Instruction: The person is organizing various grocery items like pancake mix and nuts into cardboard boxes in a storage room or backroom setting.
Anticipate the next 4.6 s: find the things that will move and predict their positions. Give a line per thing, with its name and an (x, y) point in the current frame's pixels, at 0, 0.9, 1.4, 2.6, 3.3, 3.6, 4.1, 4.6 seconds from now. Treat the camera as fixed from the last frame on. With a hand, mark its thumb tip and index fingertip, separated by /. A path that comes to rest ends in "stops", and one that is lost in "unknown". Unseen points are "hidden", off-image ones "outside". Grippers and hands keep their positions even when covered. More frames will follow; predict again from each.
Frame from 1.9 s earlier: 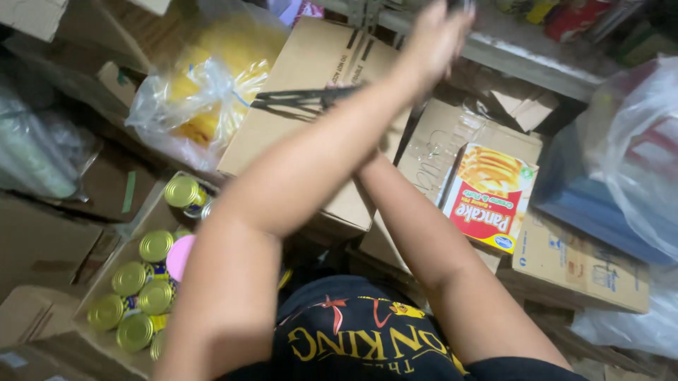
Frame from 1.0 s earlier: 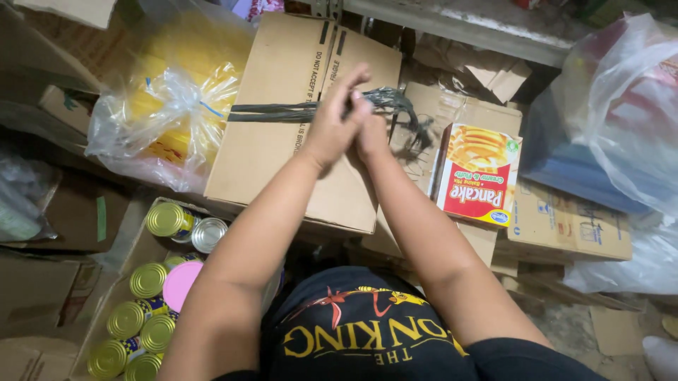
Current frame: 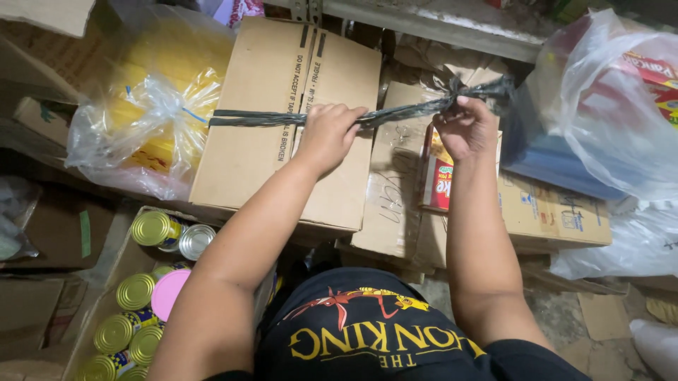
black plastic twine: (373, 117) (374, 120) (371, 122) (384, 147) (346, 135) (353, 138) (354, 132) (353, 127)
left hand: (356, 126)/(365, 112) (355, 124)/(357, 116) (355, 125)/(354, 123) (374, 156)/(379, 145) (346, 121)/(355, 106) (362, 154)/(362, 142) (353, 137)/(354, 125) (353, 124)/(358, 120)
right hand: (463, 100)/(466, 99) (501, 123)/(514, 120) (505, 121)/(509, 120) (444, 149)/(447, 143) (342, 175)/(344, 164) (374, 133)/(376, 128) (367, 130)/(365, 127) (362, 138)/(368, 128)

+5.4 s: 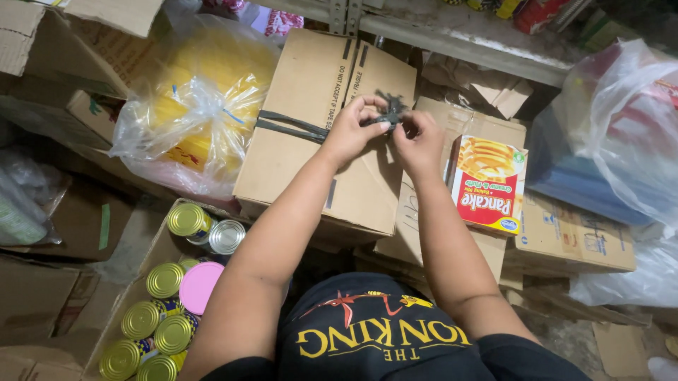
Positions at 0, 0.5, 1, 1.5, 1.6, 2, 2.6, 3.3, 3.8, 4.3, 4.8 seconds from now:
black plastic twine: (388, 116) (390, 124) (391, 121) (397, 134) (396, 138) (413, 148) (403, 148) (433, 158) (441, 162) (395, 123) (361, 123)
left hand: (387, 128)/(385, 106) (391, 131)/(393, 110) (385, 127)/(387, 109) (395, 148)/(402, 100) (399, 149)/(401, 104) (400, 150)/(407, 143) (396, 147)/(405, 142) (427, 172)/(439, 140) (425, 164)/(430, 162) (381, 124)/(381, 135) (346, 112)/(358, 100)
right hand: (398, 126)/(401, 119) (397, 131)/(406, 111) (402, 125)/(405, 117) (419, 121)/(429, 99) (456, 113)/(471, 98) (505, 140)/(544, 131) (411, 193)/(423, 147) (482, 181)/(473, 165) (495, 178)/(493, 170) (490, 128)/(492, 120) (405, 192)/(401, 187)

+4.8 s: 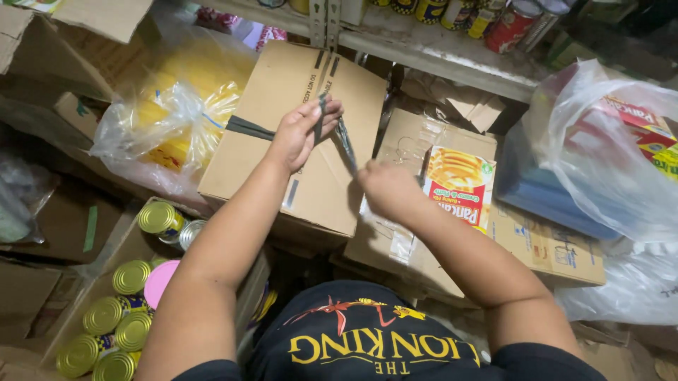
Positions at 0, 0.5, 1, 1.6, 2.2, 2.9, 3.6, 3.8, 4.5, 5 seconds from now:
black plastic twine: (331, 119) (345, 136) (346, 128) (351, 127) (355, 131) (347, 131) (358, 134) (358, 132) (367, 137) (363, 139)
left hand: (317, 107)/(330, 97) (354, 148)/(368, 134) (346, 135)/(355, 128) (346, 132)/(342, 105) (351, 134)/(356, 116) (347, 129)/(352, 115) (353, 128)/(357, 123) (353, 123)/(357, 123) (361, 142)/(365, 138) (349, 145)/(361, 131)
right hand: (372, 187)/(369, 182) (368, 122)/(353, 117) (359, 133)/(351, 110) (368, 137)/(365, 120) (369, 143)/(362, 135) (361, 141)/(368, 101) (389, 109)/(386, 116) (390, 108)/(384, 114) (426, 104)/(417, 105) (442, 109)/(433, 110)

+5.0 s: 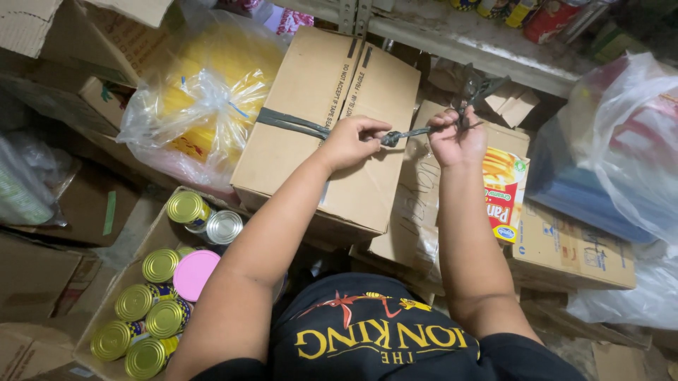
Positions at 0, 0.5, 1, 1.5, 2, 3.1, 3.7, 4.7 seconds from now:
black plastic twine: (391, 138) (395, 139) (397, 137) (398, 137) (385, 114) (380, 125) (388, 135) (388, 120)
brown cardboard box with printed flaps: (327, 132) (327, 132) (327, 132) (327, 132) (327, 132) (331, 129) (346, 132) (325, 152)
left hand: (379, 144)/(391, 130) (385, 145)/(393, 134) (389, 142)/(392, 133) (389, 142)/(390, 136) (378, 121)/(380, 117) (379, 126)/(384, 109) (380, 148)/(388, 135) (362, 213)/(357, 207)
right hand: (472, 107)/(463, 109) (478, 111)/(468, 115) (480, 108)/(471, 112) (487, 109)/(477, 112) (482, 131)/(463, 121) (402, 154)/(389, 148) (415, 157)/(434, 124) (405, 163)/(410, 117)

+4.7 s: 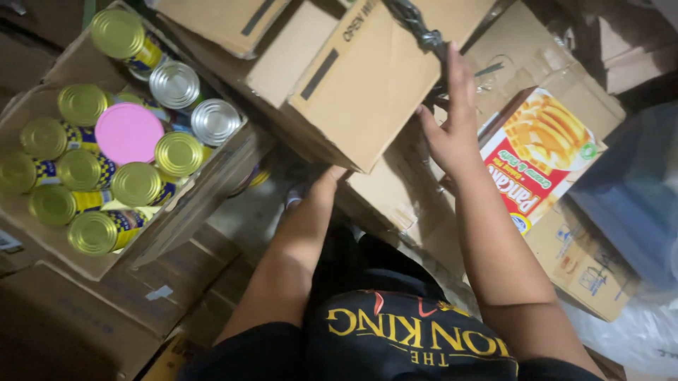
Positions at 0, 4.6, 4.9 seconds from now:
black plastic twine: (427, 38) (521, 126) (501, 193)
brown cardboard box with printed flaps: (328, 53) (379, 36) (379, 36)
left hand: (358, 146)/(355, 137) outside outside
right hand: (423, 109)/(458, 46) (438, 115)/(467, 81) (619, 163)/(607, 165)

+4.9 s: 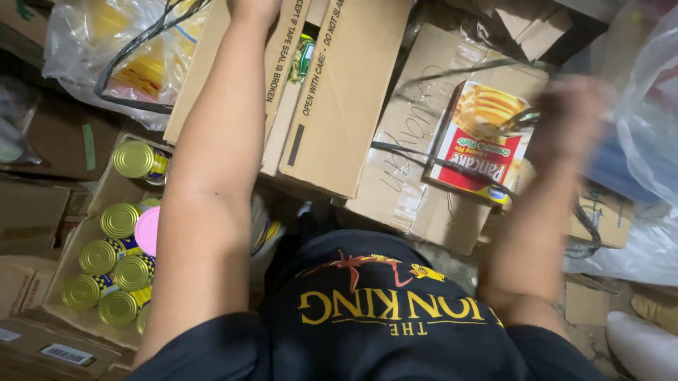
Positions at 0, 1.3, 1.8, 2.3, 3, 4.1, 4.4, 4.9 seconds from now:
black plastic twine: (466, 167) (427, 136) (484, 137) (448, 133) outside (332, 6) (330, 8) (329, 14)
left hand: (207, 49)/(203, 50) outside unknown
right hand: (573, 94)/(564, 99) (446, 132)/(450, 117) (610, 130)/(621, 124) (500, 130)/(508, 131) outside (318, 15)/(318, 17) (315, 19)/(318, 28) (329, 31)/(327, 26)

